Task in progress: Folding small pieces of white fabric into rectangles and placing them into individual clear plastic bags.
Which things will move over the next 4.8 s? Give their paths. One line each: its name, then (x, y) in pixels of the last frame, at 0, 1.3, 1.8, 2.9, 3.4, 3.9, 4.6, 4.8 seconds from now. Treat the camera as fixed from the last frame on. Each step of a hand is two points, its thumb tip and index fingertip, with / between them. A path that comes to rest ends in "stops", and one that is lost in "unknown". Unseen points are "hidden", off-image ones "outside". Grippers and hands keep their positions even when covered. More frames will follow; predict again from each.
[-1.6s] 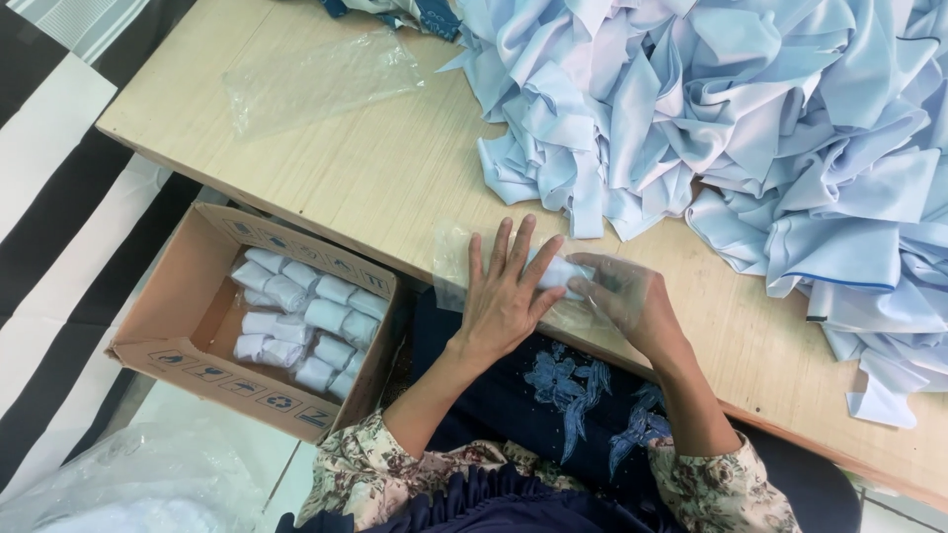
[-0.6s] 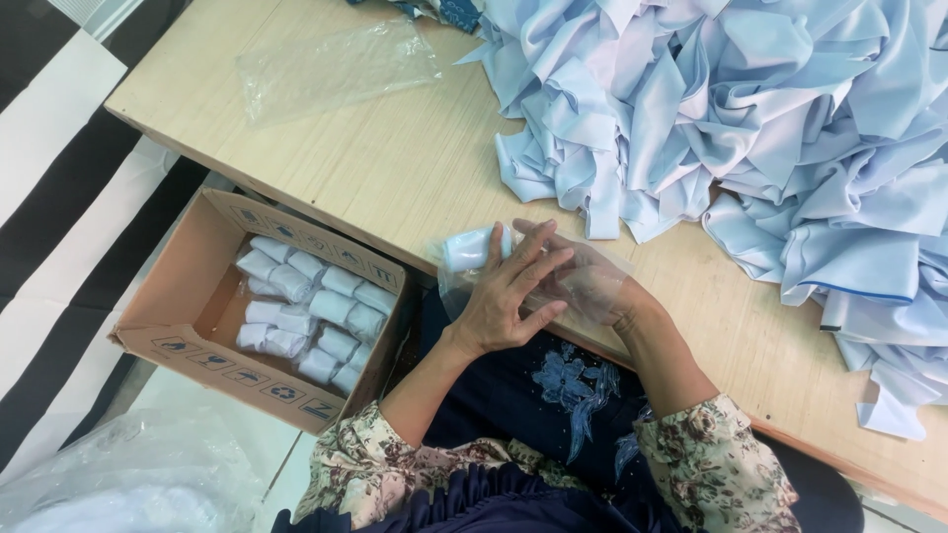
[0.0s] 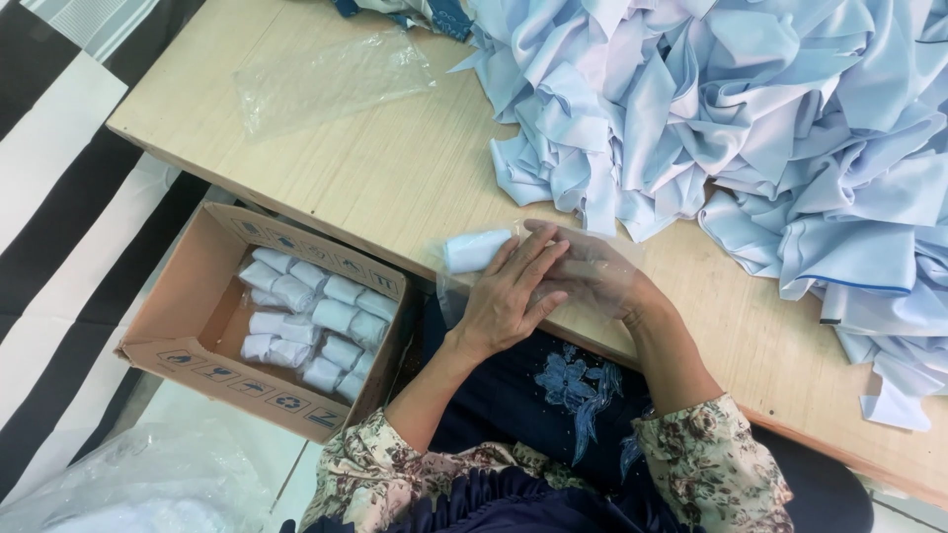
clear plastic bag: (536, 274) (448, 220) stops
white fabric piece with blue edge: hidden (722, 343) (709, 360) (675, 319) (693, 325) (706, 328) (701, 323) (698, 325)
left hand: (570, 295)/(569, 242) (696, 307)/(716, 295) (725, 284)/(714, 284) (610, 289)/(616, 250) (609, 240)/(620, 222) (611, 254)/(613, 234) stops
right hand: (552, 257)/(533, 226) (698, 403)/(701, 395) (763, 420)/(750, 418) (754, 314)/(764, 311) (790, 335)/(803, 320) (617, 343)/(623, 341) (821, 365)/(811, 359) (753, 324)/(774, 314)

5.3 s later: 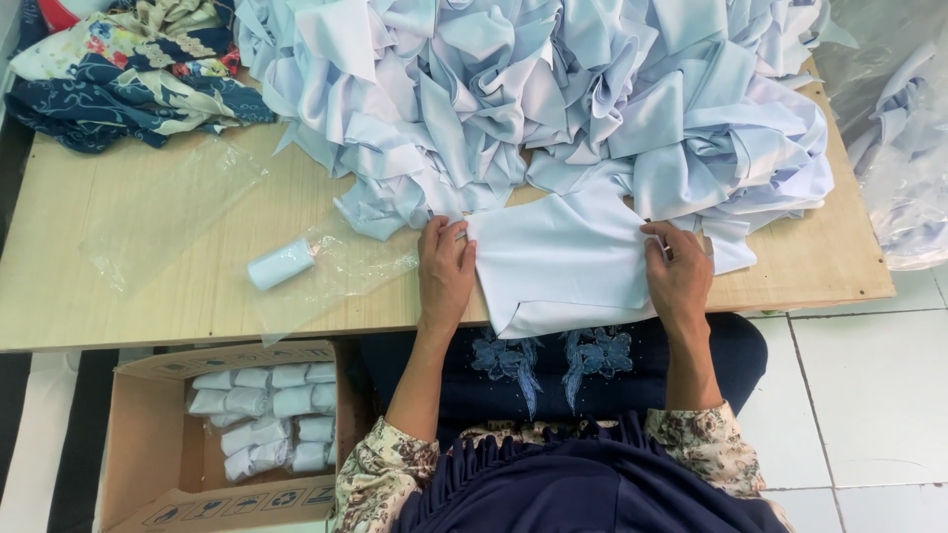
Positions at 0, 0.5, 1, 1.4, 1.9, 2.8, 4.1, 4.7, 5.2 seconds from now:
white fabric piece with blue edge: (570, 262) (561, 264) (562, 265) (548, 263) (541, 269) (545, 272) (543, 282) (541, 265) (541, 263)
left hand: (472, 242)/(465, 226) (477, 240)/(461, 225) (479, 241)/(468, 239) (460, 233)/(451, 215) (449, 240)/(445, 213) (453, 235)/(461, 222) (464, 325)/(477, 310) (464, 280)/(463, 275) (465, 268)/(462, 262)
right hand: (653, 243)/(646, 229) (646, 261)/(644, 245) (613, 210)/(623, 206) (619, 201)/(618, 183) (593, 226)/(585, 200) (612, 224)/(603, 216) (618, 312)/(602, 299) (619, 254)/(618, 255) (612, 252)/(630, 230)

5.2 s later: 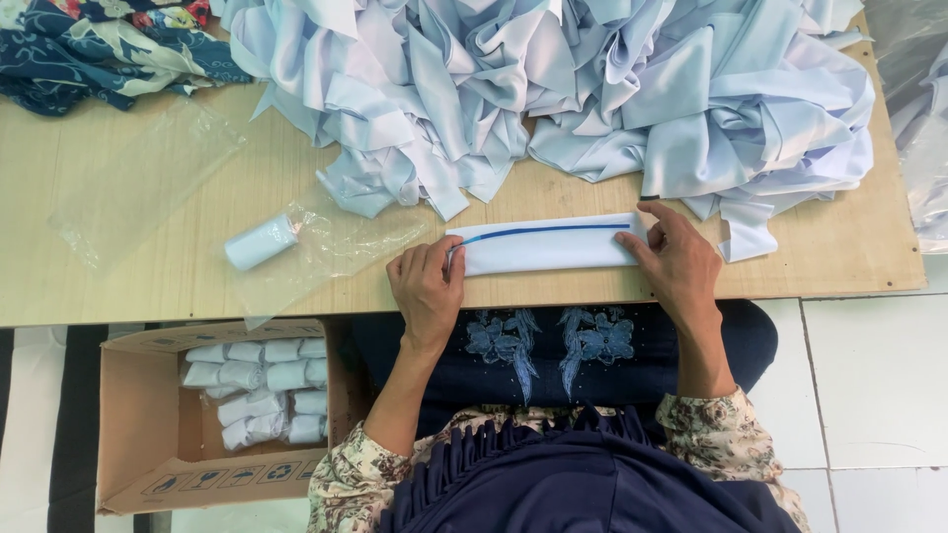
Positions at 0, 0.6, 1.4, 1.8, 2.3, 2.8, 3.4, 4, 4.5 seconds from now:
white fabric piece with blue edge: (544, 244) (538, 243) (542, 267) (548, 270) (558, 257) (545, 249) (536, 237) (538, 236) (543, 248)
left hand: (461, 248)/(458, 242) (546, 273)/(556, 260) (603, 322)/(600, 307) (466, 242)/(449, 223) (499, 198)/(485, 194) (545, 342)/(569, 312) (533, 294)/(533, 272) (552, 305)/(539, 284) (552, 307)/(549, 291)
right hand: (622, 233)/(644, 210) (606, 230)/(622, 214) (629, 321)/(620, 288) (637, 305)/(612, 295) (625, 315)/(605, 307) (576, 325)/(565, 317) (551, 275)/(554, 266) (563, 304)/(562, 287) (574, 297)/(574, 286)

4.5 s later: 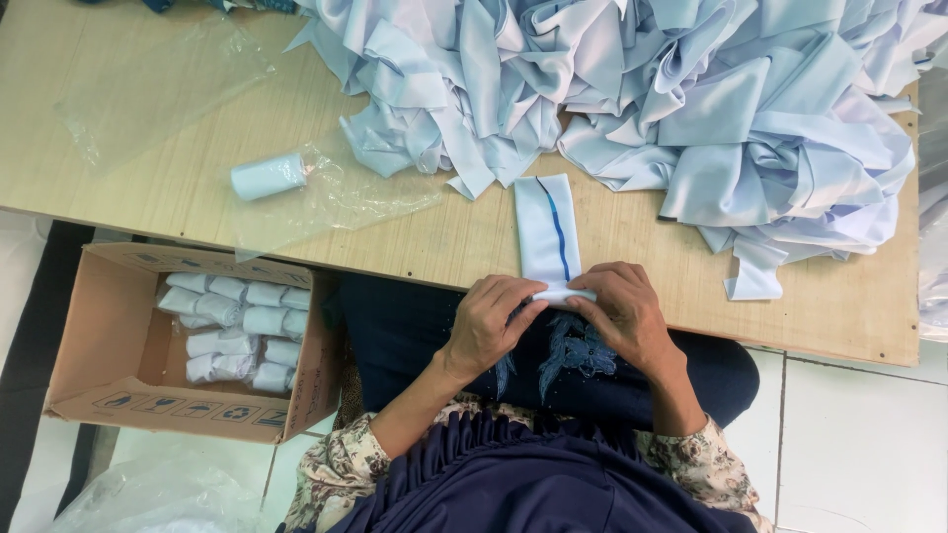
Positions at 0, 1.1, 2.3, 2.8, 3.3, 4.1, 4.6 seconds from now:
white fabric piece with blue edge: (550, 243) (546, 234) (550, 248) (555, 245) (560, 248) (554, 238) (560, 224)
left hand: (545, 303)/(546, 287) (544, 259)/(545, 251) (541, 278)/(539, 257) (546, 262)/(549, 250) (553, 258)/(549, 264) (550, 247)/(546, 238) (516, 246)/(515, 221)
right hand: (569, 298)/(571, 288) (555, 256)/(559, 250) (559, 272)/(563, 261) (557, 273)/(565, 264) (562, 285)/(567, 265) (566, 241)/(568, 237) (555, 237)/(569, 225)

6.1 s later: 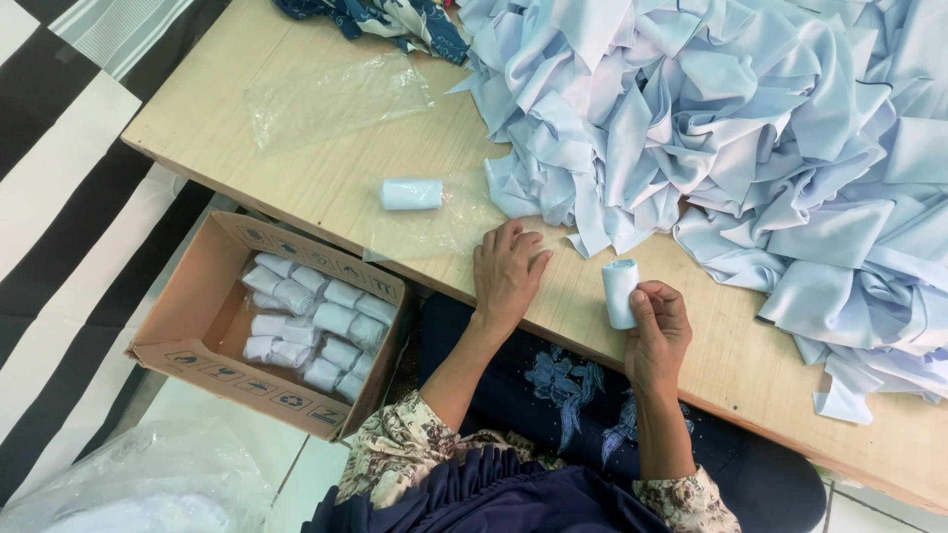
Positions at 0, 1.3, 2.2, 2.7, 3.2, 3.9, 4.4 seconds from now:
rolled white fabric piece: (412, 194) (412, 194) (412, 194) (412, 194) (464, 255) (458, 252) (448, 248)
clear plastic bag: (452, 225) (491, 265) (505, 275) (509, 289) (518, 290) (502, 292) (494, 288)
white fabric piece with blue edge: (622, 293) (598, 317) (530, 275) (516, 287) (504, 299) (475, 285) (467, 279)
left hand: (550, 255)/(537, 241) (558, 318)/(557, 313) (583, 321)/(585, 319) (568, 325)/(570, 317) (469, 271)/(471, 252) (504, 284)/(482, 243) (500, 287)/(483, 244)
right hand: (644, 291)/(647, 289) (609, 319)/(609, 307) (548, 288)/(542, 266) (541, 298)/(529, 277) (523, 307)/(516, 286) (499, 300)/(486, 273) (501, 297)/(485, 254)

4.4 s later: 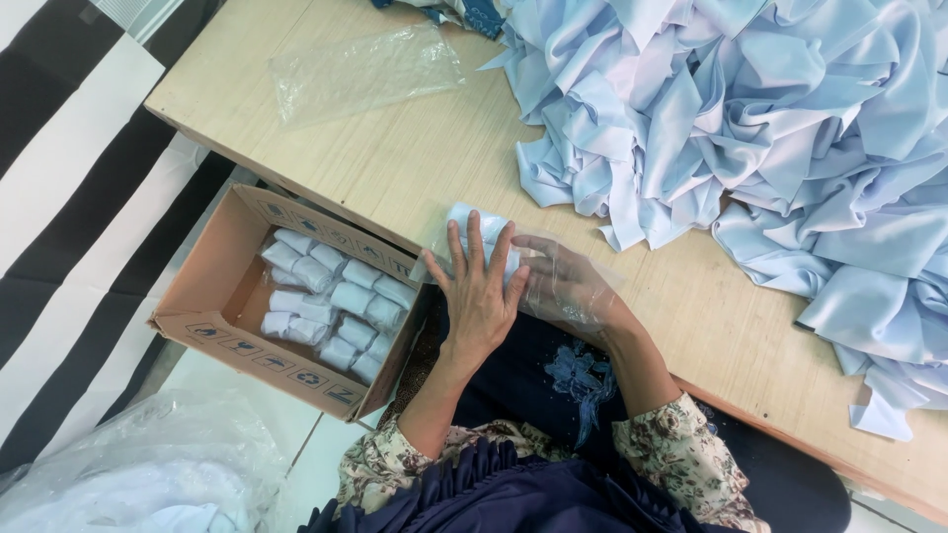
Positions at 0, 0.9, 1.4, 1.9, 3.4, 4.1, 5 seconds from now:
rolled white fabric piece: (480, 227) (475, 217) (476, 215) (478, 212) (471, 210) (476, 176) (481, 172)
clear plastic bag: (524, 271) (511, 264) (509, 264) (509, 265) (509, 264) (502, 218) (507, 216)
white fabric piece with blue edge: (495, 261) (483, 259) (483, 258) (481, 246) (458, 243) (459, 205) (467, 207)
crumpled white fabric piece: (763, 255) (763, 255) (763, 255) (763, 255) (763, 255) (763, 255) (786, 250)
left hand: (529, 271)/(513, 225) (472, 241)/(481, 218) (478, 235)/(484, 218) (479, 234)/(484, 216) (503, 248)/(489, 205) (497, 230)/(491, 181) (721, 296)/(724, 255)
right hand: (530, 281)/(514, 235) (494, 286)/(498, 241) (501, 275)/(501, 240) (492, 265)/(497, 236) (489, 264)/(488, 236) (690, 285)/(702, 241) (749, 262)/(746, 254)

